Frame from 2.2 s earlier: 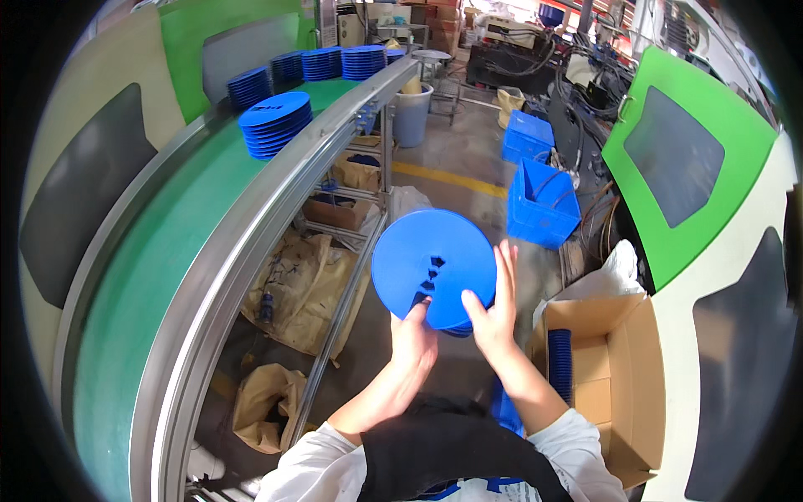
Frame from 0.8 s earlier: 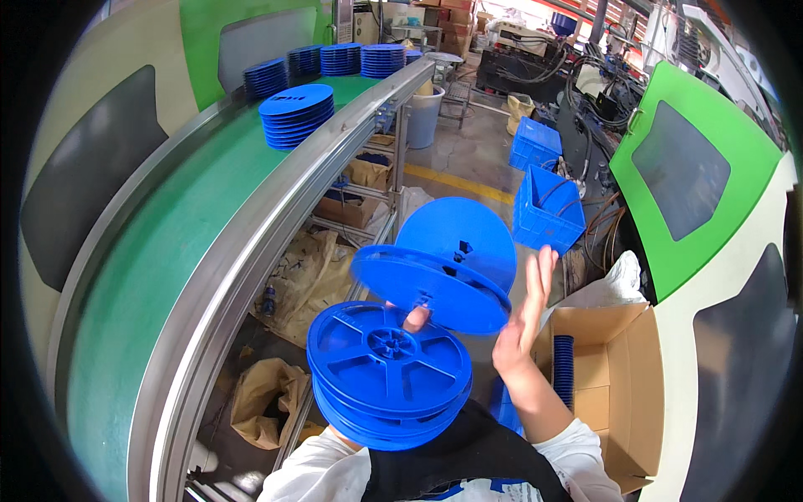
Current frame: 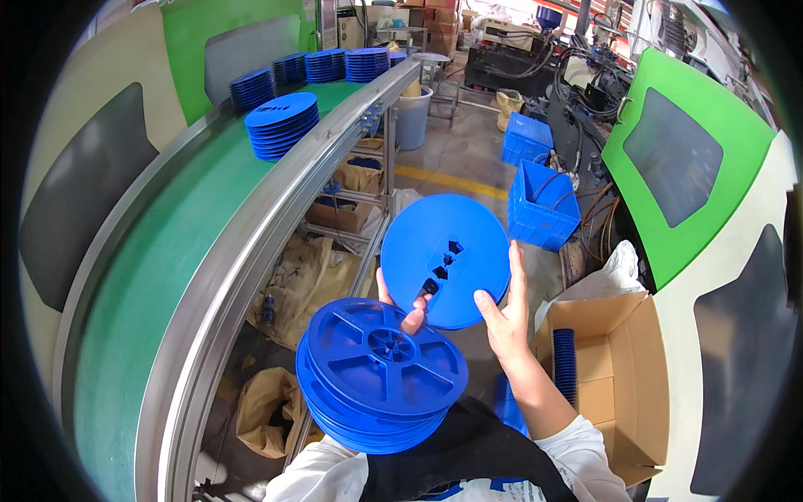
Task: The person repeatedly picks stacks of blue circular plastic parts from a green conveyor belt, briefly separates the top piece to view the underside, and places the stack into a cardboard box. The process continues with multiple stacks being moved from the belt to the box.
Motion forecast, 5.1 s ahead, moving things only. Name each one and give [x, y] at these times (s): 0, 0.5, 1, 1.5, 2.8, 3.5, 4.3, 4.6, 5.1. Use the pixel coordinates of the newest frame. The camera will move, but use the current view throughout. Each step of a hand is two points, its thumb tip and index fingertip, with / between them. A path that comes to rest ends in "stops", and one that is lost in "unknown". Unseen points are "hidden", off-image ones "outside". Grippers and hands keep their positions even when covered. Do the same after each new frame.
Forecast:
stack of blue plastic reel discs: [414, 320] [400, 329] [392, 328] [394, 328] [400, 324] [469, 388] [587, 459] [545, 477] [531, 470]
left hand: [408, 302]/[385, 265] [404, 309]/[371, 270] [416, 313]/[404, 272] [418, 321]/[412, 282] [414, 303]/[416, 281] [449, 376]/[457, 364] [573, 433]/[573, 454] [541, 450]/[539, 480] [552, 410]/[560, 397]
right hand: [476, 292]/[505, 249] [482, 304]/[530, 256] [493, 309]/[538, 263] [494, 307]/[538, 265] [546, 283]/[536, 255] [519, 399]/[507, 390] [622, 441]/[612, 444] [564, 458]/[554, 464] [558, 441]/[544, 451]

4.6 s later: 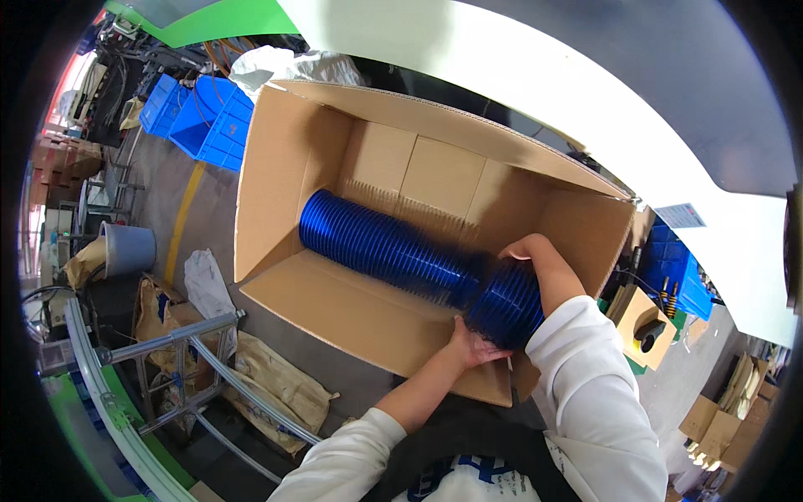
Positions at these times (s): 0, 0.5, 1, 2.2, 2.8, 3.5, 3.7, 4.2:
stack of blue plastic reel discs: [504, 304] [491, 288] [497, 288] hidden hidden hidden hidden hidden
short stack of blue plastic reel discs: [143, 492] [143, 492] [143, 492] [143, 492] [146, 486] [130, 498] [135, 483] [148, 441]
left hand: [456, 309]/[501, 319] [375, 339]/[363, 316] [379, 332]/[371, 313] [252, 449]/[229, 449] outside outside outside [172, 448]/[163, 446]
right hand: [496, 260]/[502, 263] [473, 241]/[482, 252] [490, 231]/[491, 234] [200, 355]/[188, 345] [129, 465]/[124, 451] [124, 481]/[107, 462] [123, 466]/[104, 449] [133, 432]/[110, 404]

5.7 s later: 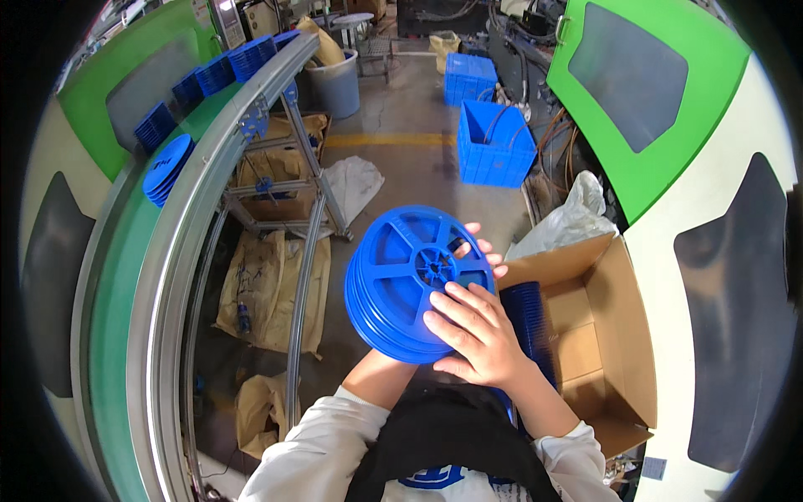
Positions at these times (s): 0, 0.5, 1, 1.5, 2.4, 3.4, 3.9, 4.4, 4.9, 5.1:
short stack of blue plastic reel discs: [419, 284] [517, 302] [616, 423] [610, 441] [563, 428] [555, 435] [558, 423] stops
left hand: [427, 239]/[476, 225] [501, 297]/[504, 287] [545, 395]/[544, 384] [514, 450]/[532, 453] [515, 399]/[534, 392] [502, 340]/[508, 332] [501, 342]/[510, 335] [512, 344]/[520, 337] [516, 350]/[525, 342] [517, 356]/[527, 347]
right hand: [433, 364]/[426, 316] [523, 349]/[545, 323] [600, 449]/[606, 446] [586, 470]/[599, 467] [539, 434]/[558, 438] [569, 414]/[563, 421] [567, 426]/[571, 429] [554, 378]/[562, 375] [529, 318]/[553, 311] [517, 302]/[540, 293]

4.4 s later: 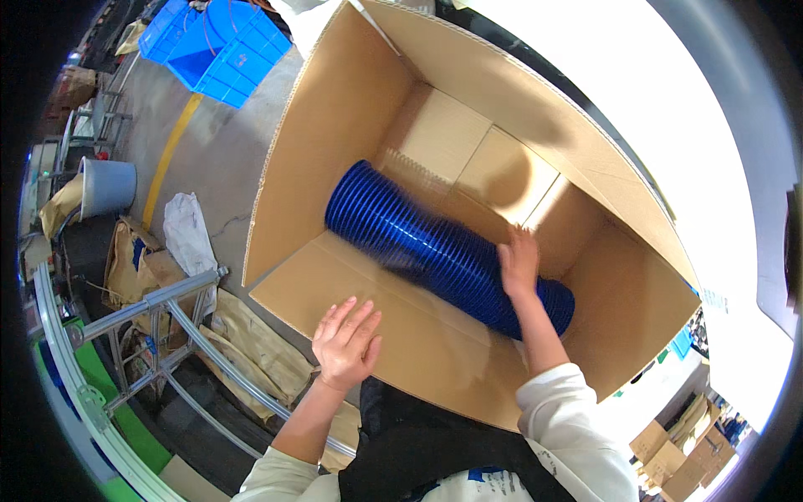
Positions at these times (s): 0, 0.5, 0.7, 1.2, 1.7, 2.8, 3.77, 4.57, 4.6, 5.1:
stack of blue plastic reel discs: hidden hidden hidden [105, 452] [105, 452] [105, 452] [109, 449] outside [154, 500] [237, 445]
left hand: [376, 335]/[376, 316] [389, 335]/[391, 316] [399, 340]/[400, 318] [260, 316]/[237, 293] [184, 355]/[164, 346] [185, 395]/[179, 406] [221, 397]/[218, 402] [193, 466]/[215, 474] [197, 488]/[223, 490] [225, 480]/[290, 479]
right hand: [501, 245]/[510, 228] [387, 227]/[411, 183] [357, 216]/[373, 174] [335, 159]/[346, 126] [118, 277]/[105, 264] [89, 434]/[93, 431] [104, 429]/[107, 433] [119, 478]/[123, 477] [126, 475]/[129, 474] [216, 454]/[225, 457]

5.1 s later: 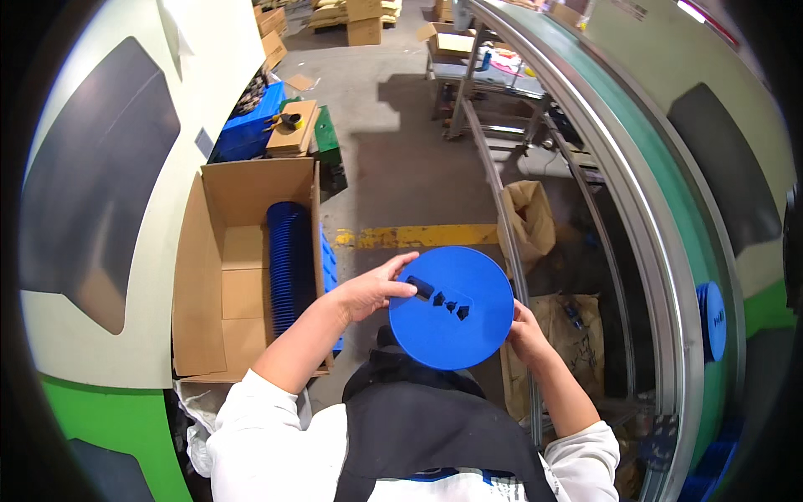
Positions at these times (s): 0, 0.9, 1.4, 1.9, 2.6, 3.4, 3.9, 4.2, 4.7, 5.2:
stack of blue plastic reel discs: [450, 307] [363, 244] [357, 161] [304, 173] [280, 211] [282, 232] [278, 238] [274, 225] [265, 226] [264, 226]
left hand: [417, 293]/[417, 255] [344, 257]/[334, 245] [356, 173]/[331, 174] [313, 165]/[301, 161] [273, 208]/[242, 215] [271, 208]/[230, 226] [265, 215]/[229, 230] [261, 213]/[226, 224] [261, 206]/[232, 214] [265, 201]/[242, 204]
right hand: [494, 314]/[494, 305] [396, 195]/[382, 202] [383, 137]/[378, 113] [344, 139]/[337, 106] [298, 157]/[294, 123] [339, 158]/[327, 111] [330, 153]/[317, 107] [302, 148]/[303, 110] [300, 146]/[304, 105] [305, 149]/[305, 102]

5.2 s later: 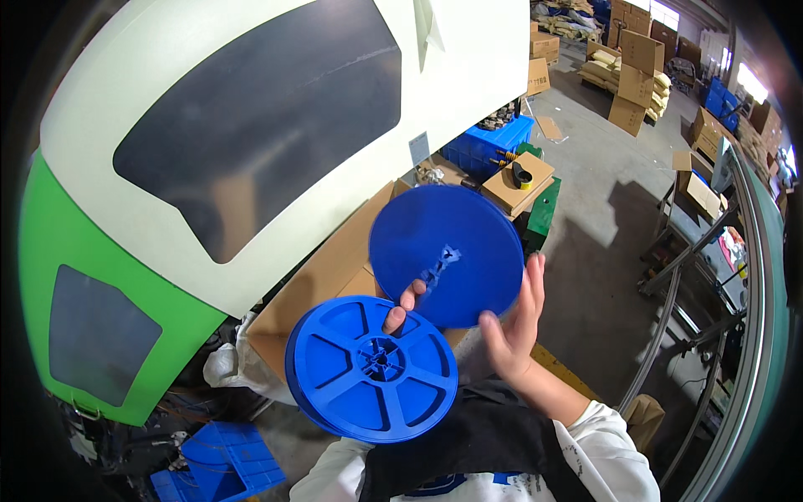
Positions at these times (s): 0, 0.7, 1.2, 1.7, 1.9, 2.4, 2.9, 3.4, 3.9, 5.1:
stack of blue plastic reel discs: [399, 326] [396, 328] [393, 338] [405, 350] [403, 348] [472, 357] [453, 360] [449, 360] [364, 348] [340, 358]
left hand: [418, 302]/[401, 276] [428, 300]/[420, 277] [409, 305]/[407, 286] [405, 316]/[409, 300] [408, 324]/[415, 311] [442, 365]/[439, 336] [421, 376]/[410, 347] [393, 361]/[419, 348] [341, 379]/[353, 358] [394, 383]/[412, 378]
right hand: [482, 314]/[519, 267] [483, 319]/[533, 274] [528, 343]/[548, 273] [528, 257]/[505, 238] [527, 257]/[500, 238] [518, 310]/[502, 300] [506, 329]/[485, 311] [490, 365]/[487, 318] [345, 324]/[343, 310] [374, 322]/[379, 317]

